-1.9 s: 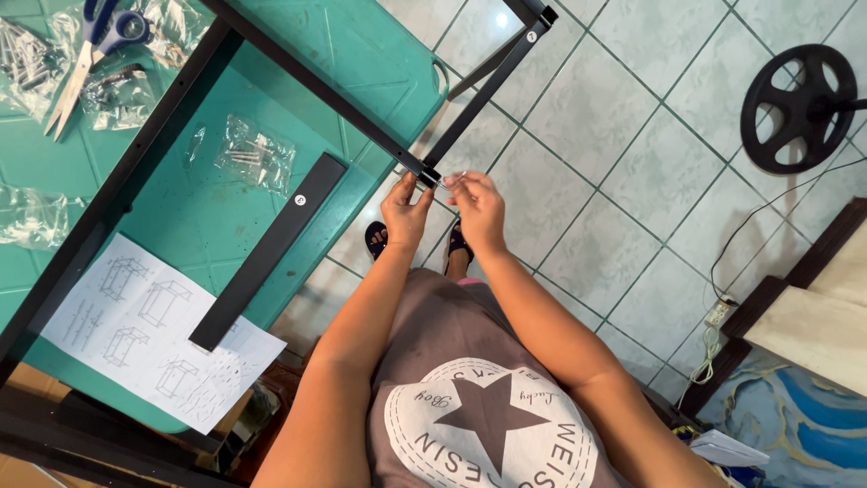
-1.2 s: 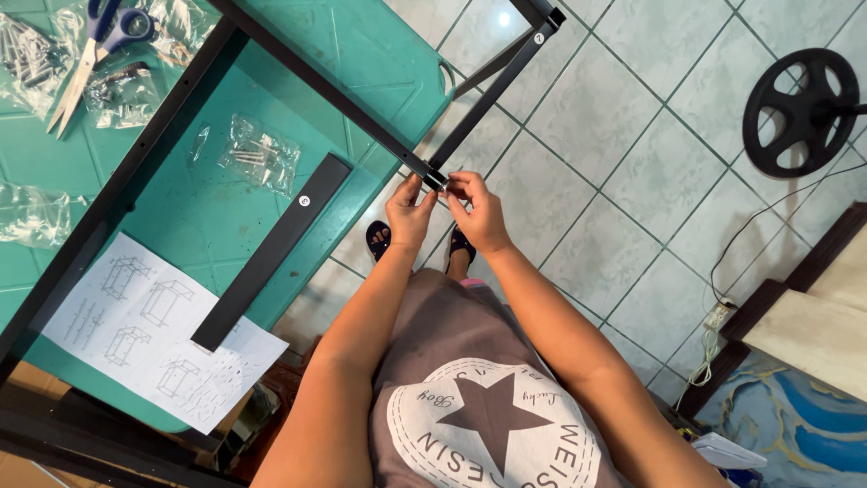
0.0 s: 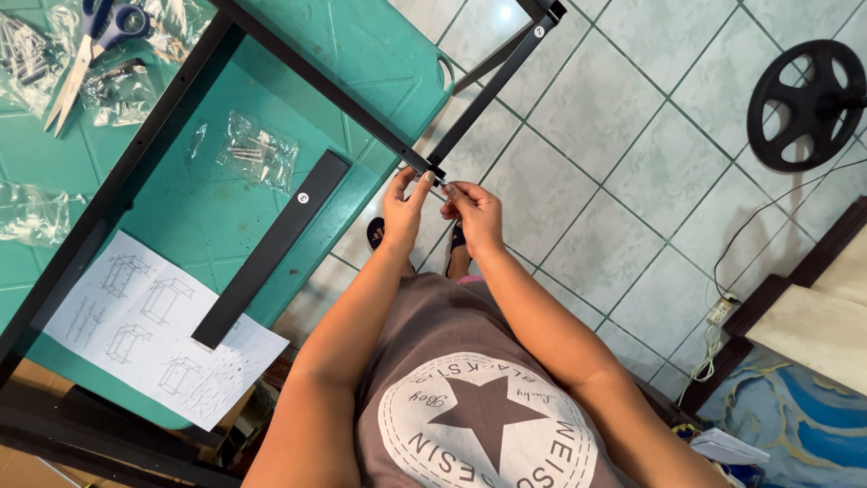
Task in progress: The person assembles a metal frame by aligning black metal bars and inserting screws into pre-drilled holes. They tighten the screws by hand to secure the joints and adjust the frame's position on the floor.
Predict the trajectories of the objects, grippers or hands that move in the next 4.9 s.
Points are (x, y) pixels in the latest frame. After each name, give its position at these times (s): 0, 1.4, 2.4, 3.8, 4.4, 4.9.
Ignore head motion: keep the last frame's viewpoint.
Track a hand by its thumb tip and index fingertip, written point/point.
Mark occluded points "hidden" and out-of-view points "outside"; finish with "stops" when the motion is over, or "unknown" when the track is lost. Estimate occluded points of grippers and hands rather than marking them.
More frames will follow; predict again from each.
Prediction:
small silver hex key: (443, 194) (440, 196) (441, 205) (440, 203) (446, 201) (459, 179)
left hand: (427, 178)/(425, 169) (426, 175)/(425, 162) (425, 176)/(425, 161) (425, 175)/(425, 163) (441, 210)/(447, 223) (450, 200)/(447, 202)
right hand: (449, 187)/(444, 187) (463, 178)/(456, 175) (449, 188)/(446, 193) (455, 184)/(452, 185) (455, 187)/(456, 185) (461, 182)/(463, 174)

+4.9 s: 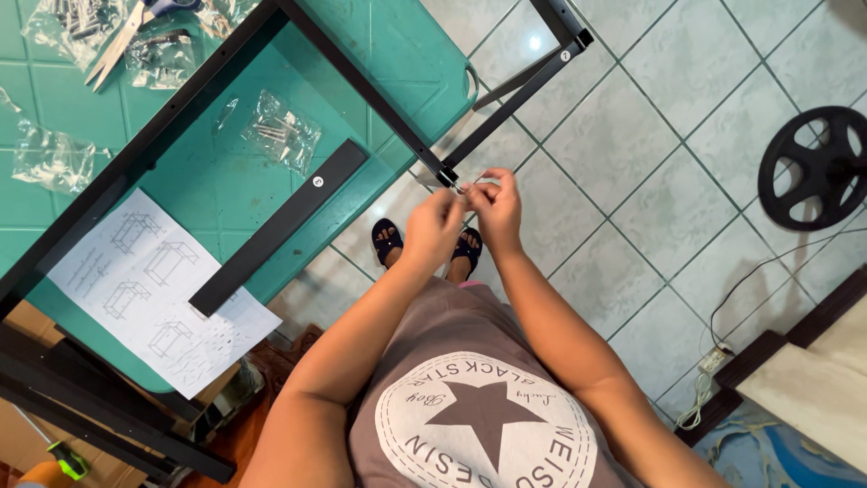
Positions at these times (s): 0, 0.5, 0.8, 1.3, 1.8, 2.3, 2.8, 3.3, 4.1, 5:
small silver hex key: (470, 184) (468, 182) (470, 181) (464, 194) (477, 178) (472, 176) (463, 190) (476, 175) (455, 194) (469, 173)
left hand: (458, 203)/(455, 205) (442, 180)/(438, 170) stops
right hand: (471, 188)/(474, 180) (464, 192)/(471, 179) (466, 193)/(467, 186) (466, 187)/(466, 186) (473, 178)/(470, 178) (467, 190)/(467, 177) (464, 183)/(466, 188) (474, 181)/(472, 173) (456, 189)/(455, 189) (468, 175)/(476, 173)

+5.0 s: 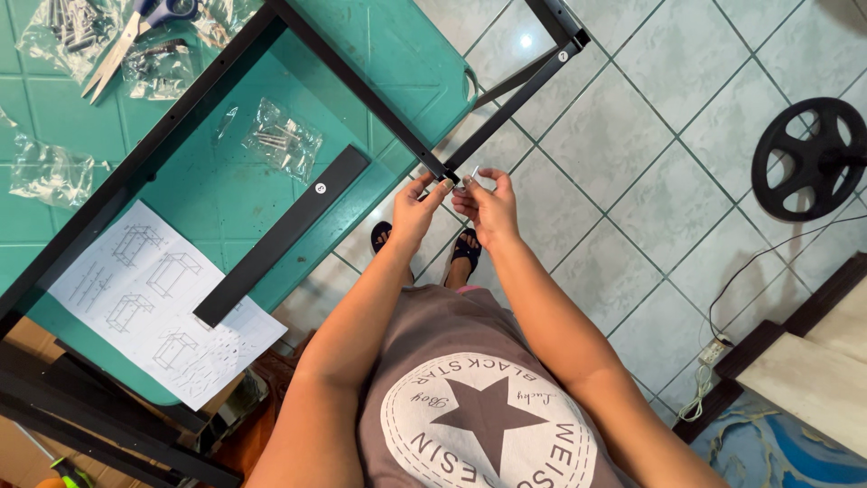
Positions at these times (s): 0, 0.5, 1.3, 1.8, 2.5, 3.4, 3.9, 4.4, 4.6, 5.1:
small silver hex key: (470, 176) (460, 191) (457, 199) (469, 179) (461, 191) (469, 219) (474, 181) hidden hidden hidden
left hand: (447, 184)/(441, 173) (447, 183)/(441, 173) (446, 183)/(442, 175) (445, 183)/(441, 173) (446, 183)/(441, 173) (455, 204)/(433, 174) (449, 208)/(431, 174) (297, 171)/(281, 150) (292, 165)/(280, 140) (334, 171)/(329, 150)
right hand: (469, 178)/(476, 176) (461, 196)/(465, 188) (463, 200)/(462, 192) (468, 176)/(475, 175) (459, 191)/(464, 189) (475, 208)/(467, 219) (478, 156)/(471, 171) (321, 115)/(316, 114) (319, 144)/(324, 133) (433, 120)/(437, 112)

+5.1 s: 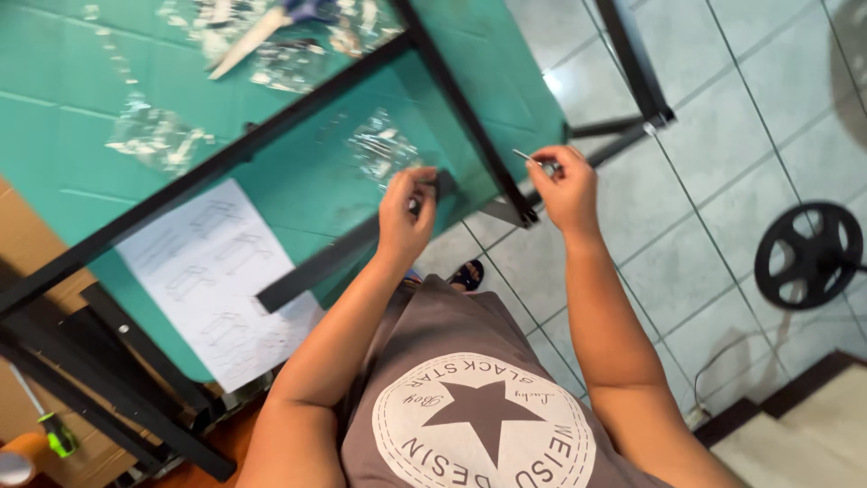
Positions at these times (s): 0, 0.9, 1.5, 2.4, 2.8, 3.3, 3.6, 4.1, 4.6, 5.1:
silver screw: (523, 156) (544, 196) (544, 200) (510, 240) stops
black metal frame: (509, 191) (501, 192) (499, 195) (502, 207) (499, 207) (500, 213) (504, 214) (506, 214) (503, 215) (499, 217)
left hand: (428, 192)/(430, 173) (519, 200)/(512, 200) (521, 205)/(512, 207) (582, 178)/(556, 191) (576, 180)/(555, 192) (578, 193)/(556, 198) (580, 197)/(555, 197) (575, 199)/(558, 194) (568, 203)/(555, 194) (562, 202)/(550, 193)
right hand: (530, 165)/(535, 159) (547, 206)/(544, 205) (549, 212)/(546, 210) (510, 250)/(504, 250) (498, 237)/(490, 239) (508, 236)/(502, 241) stops

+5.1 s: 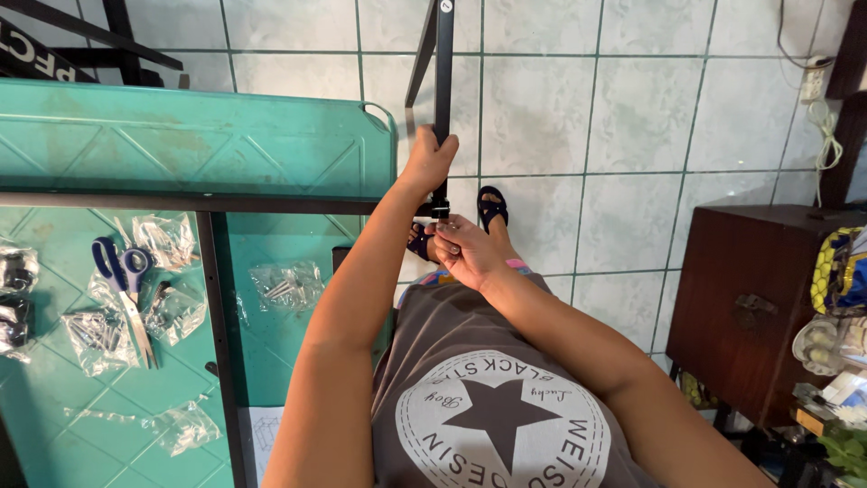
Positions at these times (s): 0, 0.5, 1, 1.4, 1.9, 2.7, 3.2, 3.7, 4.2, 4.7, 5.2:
small silver hex key: hidden hidden hidden hidden hidden hidden hidden (427, 247) (424, 241) (434, 238) (438, 233)
right hand: (441, 224)/(438, 226) (443, 224)/(439, 225) (437, 226)/(430, 229) (445, 222)/(437, 226) (451, 225)/(445, 225) (444, 222)/(439, 227) (442, 238)/(435, 237) (433, 237)/(420, 238) (436, 229)/(423, 232) (436, 226)/(423, 224) (441, 231)/(439, 227)

